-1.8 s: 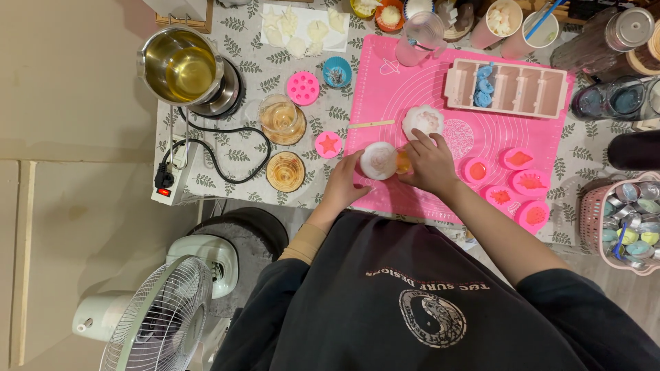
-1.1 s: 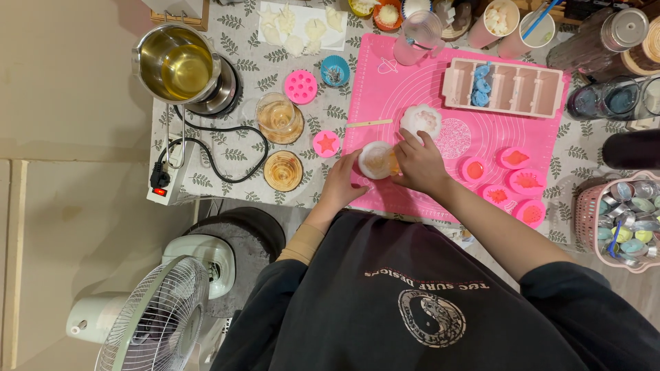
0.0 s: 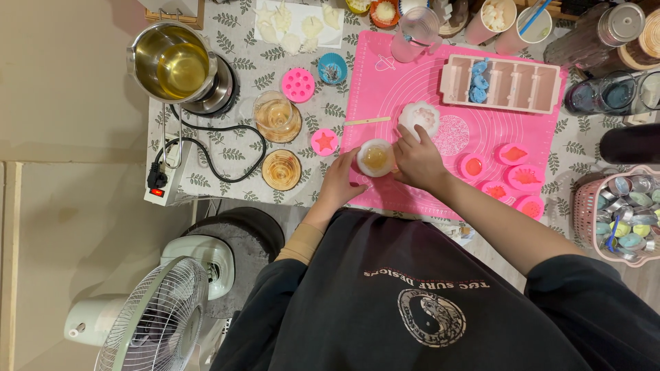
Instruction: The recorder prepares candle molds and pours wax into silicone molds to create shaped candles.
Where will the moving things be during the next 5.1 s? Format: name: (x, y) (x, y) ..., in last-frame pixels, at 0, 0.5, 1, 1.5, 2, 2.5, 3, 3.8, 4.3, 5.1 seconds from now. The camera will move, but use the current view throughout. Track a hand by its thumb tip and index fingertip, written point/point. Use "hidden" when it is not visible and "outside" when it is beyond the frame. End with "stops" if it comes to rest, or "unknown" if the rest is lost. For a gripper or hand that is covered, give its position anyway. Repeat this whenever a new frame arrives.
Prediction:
small clear glass cup: (397, 160) (392, 158) hidden hidden hidden (391, 157) (395, 155) (409, 153) (354, 176) (257, 176)
left hand: (366, 188)/(358, 148) (366, 187)/(357, 148) (366, 187)/(355, 149) (365, 187)/(354, 149) (365, 187)/(352, 150) (366, 187)/(353, 150) (364, 186)/(353, 149) (354, 182)/(335, 144) (275, 181)/(258, 161) (204, 176)/(196, 162)
right hand: (397, 171)/(400, 146) (393, 167)/(394, 145) (395, 164)/(396, 146) (384, 165)/(385, 151) (384, 160)/(385, 148) (397, 160)/(393, 140) (396, 168)/(398, 142) (397, 167)/(408, 141) (348, 194)/(350, 161) (259, 195)/(255, 165)

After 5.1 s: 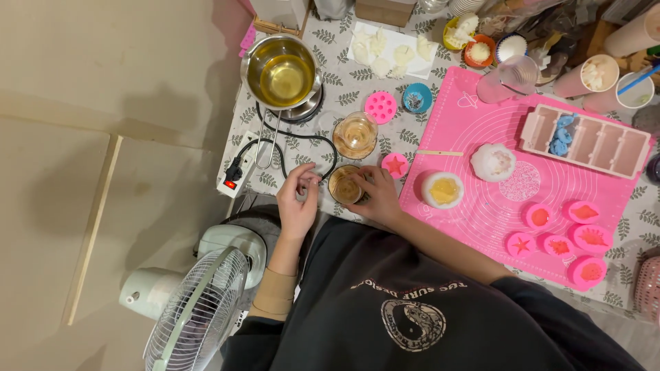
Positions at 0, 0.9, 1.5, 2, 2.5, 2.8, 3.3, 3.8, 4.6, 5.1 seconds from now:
small clear glass cup: (348, 185) (361, 178) stops
round white silicone mold: (442, 190) (441, 188) (439, 191) (453, 193) (476, 203) (490, 206) (519, 203) (554, 185) (562, 171) (562, 171)
left hand: (315, 178)/(312, 165) (443, 218)/(444, 168) (443, 207)/(445, 166) (456, 210)/(461, 168) (479, 220)/(495, 179) (493, 223)/(510, 181) (521, 222)/(540, 177) (553, 203)/(580, 156) (558, 187)/(587, 139) (560, 185)/(588, 137)
right hand: (347, 204)/(352, 176) (449, 222)/(478, 186) (448, 213)/(473, 173) (460, 217)/(492, 178) (483, 227)/(517, 191) (497, 231)/(534, 194) (526, 227)/(568, 191) (556, 209)/(614, 171) (558, 192)/(615, 151) (556, 192)/(610, 152)

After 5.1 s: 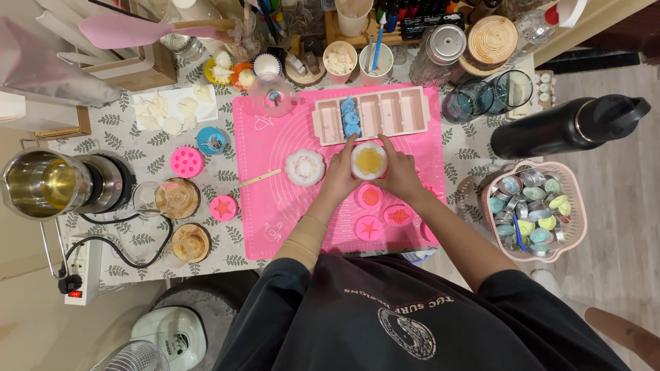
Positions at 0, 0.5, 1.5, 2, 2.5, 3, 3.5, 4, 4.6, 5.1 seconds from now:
scalloped white silicone mold: (304, 167) (304, 167) (304, 167) (304, 167) (304, 167) (304, 167) (310, 186) (322, 202) (452, 139) (456, 147)
left hand: (365, 179)/(354, 134) (364, 178)/(354, 135) (357, 176)/(352, 135) (311, 239)/(292, 207) (98, 322)/(67, 311) (70, 310)/(49, 305) (59, 297)/(38, 289) (41, 292)/(16, 286) (46, 306)/(17, 307) (52, 307)/(30, 304)
right hand: (369, 183)/(381, 136) (369, 184)/(382, 134) (380, 180)/(385, 131) (392, 200)/(393, 174) (282, 238)/(266, 218) (302, 218)/(312, 175) (310, 206)/(314, 161) (321, 217)/(330, 181) (433, 150)/(469, 128) (440, 152)/(461, 140)

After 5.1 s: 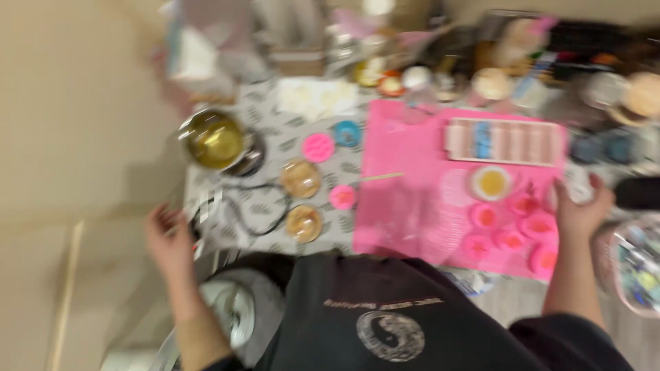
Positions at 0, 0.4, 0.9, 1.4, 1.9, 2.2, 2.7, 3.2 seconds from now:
small clear glass cup: (303, 224) (303, 224) (299, 232) (289, 232) (268, 226) stops
scalloped white silicone mold: (577, 188) (551, 208) stops
steel melting pot with handle: (212, 139) (212, 139) (218, 142) (203, 165) (221, 198) (231, 208) (239, 213) (241, 215)
left hand: (180, 214)/(165, 205) (223, 198)/(236, 200) (225, 187)/(238, 200) (210, 216)/(225, 230) (228, 250)/(241, 263) (236, 258)/(247, 270) (241, 262)/(249, 271) (242, 265)/(245, 272)
right hand: (555, 189)/(583, 183) (348, 242)/(351, 211) (316, 249)/(310, 214) (312, 246)/(306, 217) (312, 245)/(310, 208) (319, 241)/(319, 205) (320, 240)/(322, 205) (322, 240)/(324, 206)

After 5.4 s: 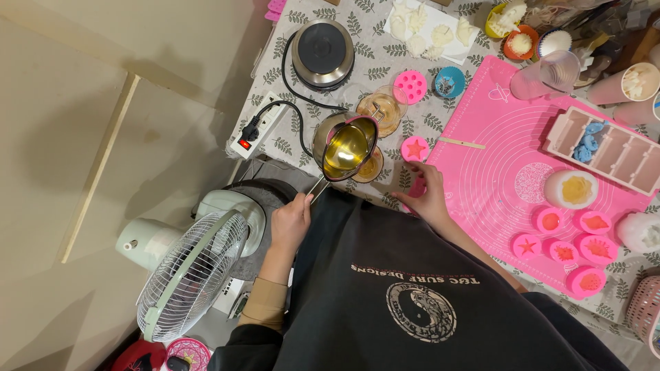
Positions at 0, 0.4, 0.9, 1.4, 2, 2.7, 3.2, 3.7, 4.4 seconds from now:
small clear glass cup: (368, 165) (368, 165) (368, 165) (368, 165) (368, 165) (367, 160) (372, 162) (386, 167) (622, 215)
steel melting pot with handle: (346, 147) (345, 144) (342, 141) (334, 121) (317, 52) (321, 38) (328, 36) stops
left hand: (310, 196)/(302, 207) (309, 194)/(302, 204) (306, 189)/(306, 203) (298, 171)/(305, 190) (289, 111)/(298, 131) (296, 98)/(306, 118) (305, 103)/(317, 108) (272, 107)/(268, 92) (382, 116)/(371, 87)
right hand: (393, 196)/(411, 162) (393, 196)/(411, 162) (395, 196)/(412, 162) (396, 197)/(413, 164) (393, 198)/(412, 163) (371, 194)/(385, 155) (366, 182)/(379, 154) (374, 182)/(389, 153) (515, 208)/(556, 189)

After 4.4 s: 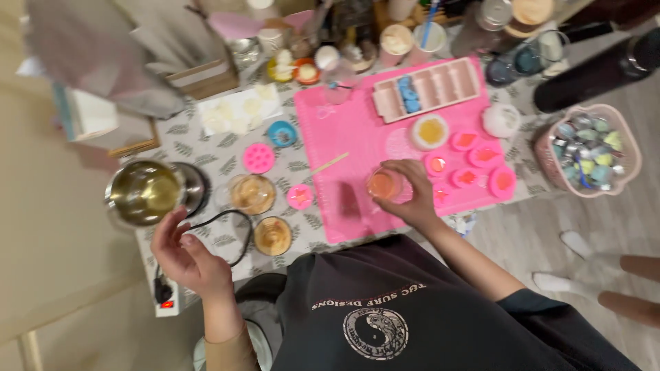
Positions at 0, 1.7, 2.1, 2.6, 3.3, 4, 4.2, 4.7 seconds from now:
small clear glass cup: (385, 184) (469, 120) (467, 122) (466, 124) (464, 126) (468, 124) (473, 122) (505, 111)
left hand: (187, 234)/(170, 217) (320, 181)/(303, 167) (319, 181)/(303, 167) (320, 181)/(303, 167) (320, 182)/(304, 168) (321, 180)/(307, 165) (323, 179)/(308, 164) (352, 162)/(341, 146)
right hand: (376, 198)/(386, 167) (456, 134)/(463, 111) (456, 138)/(461, 113) (456, 141)/(460, 115) (455, 141)/(460, 117) (456, 139)/(462, 116) (458, 136)/(466, 113) (491, 124)/(505, 101)

